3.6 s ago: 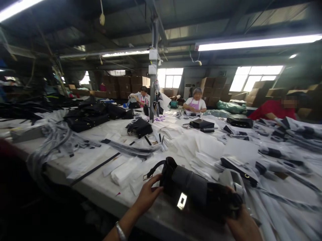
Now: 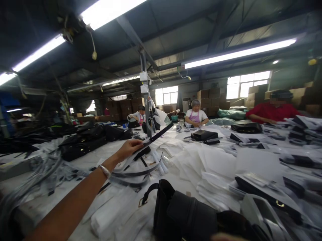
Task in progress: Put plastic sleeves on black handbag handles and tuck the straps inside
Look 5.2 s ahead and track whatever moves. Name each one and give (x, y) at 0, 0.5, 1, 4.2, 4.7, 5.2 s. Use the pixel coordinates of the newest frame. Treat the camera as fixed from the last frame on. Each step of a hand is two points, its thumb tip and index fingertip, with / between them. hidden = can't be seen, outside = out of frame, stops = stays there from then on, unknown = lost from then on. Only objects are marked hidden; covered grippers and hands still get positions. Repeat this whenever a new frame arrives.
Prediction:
bunch of plastic-sleeved black straps: (128, 178) (128, 178) (128, 178) (157, 141) (149, 118) (134, 171)
black strap in plastic sleeve: (141, 146) (162, 160) (163, 164) hidden hidden hidden
left hand: (145, 145)/(146, 145) (162, 166)/(163, 163) (157, 169)/(159, 167) (162, 118)/(167, 123) (140, 88)/(140, 93) (120, 163)/(113, 169)

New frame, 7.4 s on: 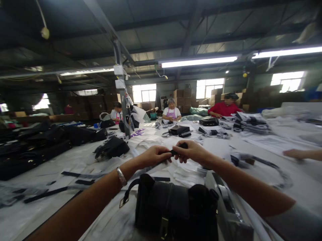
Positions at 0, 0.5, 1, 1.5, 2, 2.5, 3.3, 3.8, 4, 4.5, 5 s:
black handbag with gold clasp: (175, 208) (172, 211) (163, 218) (159, 220) (155, 223) (154, 218) (155, 219) (157, 219) (157, 221) (159, 222) (162, 224)
black strap in plastic sleeve: (141, 170) (191, 173) (190, 185) (195, 199) (195, 198) (197, 199) (197, 200) (196, 198) (197, 200) (199, 203) (194, 203)
left hand: (173, 155)/(172, 160) (203, 178)/(206, 174) (198, 192)/(198, 185) (206, 213)/(214, 205) (204, 207)/(204, 204) (207, 203)/(198, 202) (207, 209)/(198, 207) (210, 210)/(201, 205) (209, 216)/(203, 211) (201, 203)/(206, 201) (203, 212)/(207, 200)
right hand: (172, 146)/(175, 152) (219, 201)/(211, 185) (203, 216)/(203, 198) (206, 218)/(211, 209) (200, 215)/(207, 210) (200, 210)/(204, 207) (202, 212)/(207, 211) (204, 220)/(210, 207) (204, 220)/(209, 210) (206, 218)/(209, 211) (205, 224)/(206, 211)

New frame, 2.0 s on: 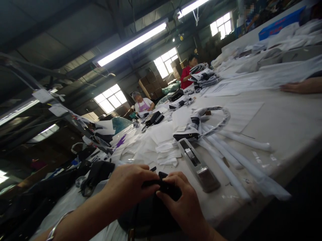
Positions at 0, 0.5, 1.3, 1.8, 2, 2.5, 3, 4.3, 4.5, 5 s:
black handbag with gold clasp: (148, 214) (146, 212) (146, 212) (147, 211) (148, 212) (151, 210) (154, 211) (150, 214) (152, 210) (153, 216)
black strap in plastic sleeve: (151, 183) (154, 181) (154, 182) (151, 182) (152, 183) (158, 183) (151, 187) (150, 189) (153, 186) (157, 195)
left hand: (156, 186)/(159, 182) (160, 181)/(155, 183) (163, 184)/(158, 186) (161, 185)/(158, 184) (164, 190)/(161, 188) (158, 183)/(165, 176) (159, 190)/(162, 177) (157, 194)/(156, 194) (158, 190)/(158, 187) (165, 205)/(167, 194)
right hand: (162, 191)/(165, 184) (162, 187)/(163, 183) (162, 189)/(163, 186) (163, 194)/(163, 181) (163, 194)/(164, 184) (168, 190)/(166, 184) (166, 196)/(164, 185) (164, 200)/(162, 191) (165, 195)/(164, 187) (169, 200)/(168, 194)

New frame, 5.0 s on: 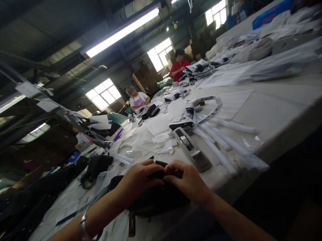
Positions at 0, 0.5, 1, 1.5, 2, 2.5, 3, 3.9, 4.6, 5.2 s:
black handbag with gold clasp: (152, 197) (153, 198) (153, 196) (155, 192) (156, 189) (156, 187) (155, 187) (155, 191) (155, 190) (155, 193)
black strap in plastic sleeve: (155, 175) (157, 176) (160, 177) (160, 173) (146, 166) (150, 161) (146, 161) (144, 164) (140, 163) (138, 166)
left hand: (163, 183)/(164, 174) (163, 181)/(164, 171) (160, 181)/(160, 172) (159, 179)/(160, 166) (159, 179)/(160, 174) (164, 166)/(162, 170) (159, 167)/(157, 171) (158, 169)/(158, 174) (157, 168)/(154, 162) (156, 173)/(153, 167)
right hand: (165, 178)/(165, 174) (169, 172)/(170, 177) (198, 179)/(200, 184) (193, 175)/(187, 166) (169, 172)/(168, 171) (167, 167)/(167, 167) (166, 167)/(165, 167) (163, 168)/(164, 169) (163, 167)/(161, 167) (162, 172)/(162, 172)

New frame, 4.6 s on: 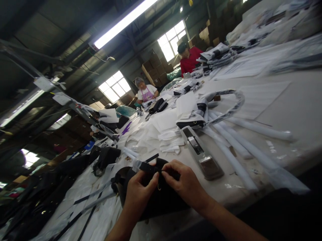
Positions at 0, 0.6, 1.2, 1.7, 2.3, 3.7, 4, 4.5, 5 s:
black handbag with gold clasp: (156, 193) (156, 196) (154, 195) (145, 191) stops
black strap in plastic sleeve: (141, 165) (139, 169) (137, 170) (121, 172) (122, 139) (120, 123) (110, 147) (102, 147) (116, 152)
left hand: (158, 173)/(156, 164) (158, 178)/(155, 170) (158, 181)/(159, 172) (112, 178)/(118, 171) (104, 150)/(109, 140) (97, 163)/(107, 149) (72, 129)/(75, 130) (81, 136)/(105, 127) (33, 156)/(33, 151)
right hand: (165, 173)/(163, 173) (164, 178)/(163, 179) (166, 175)/(165, 176) (126, 169)/(134, 168) (127, 149)/(136, 142) (122, 129)/(137, 132) (124, 145)/(135, 143) (102, 153)/(122, 153) (134, 157)/(153, 157)

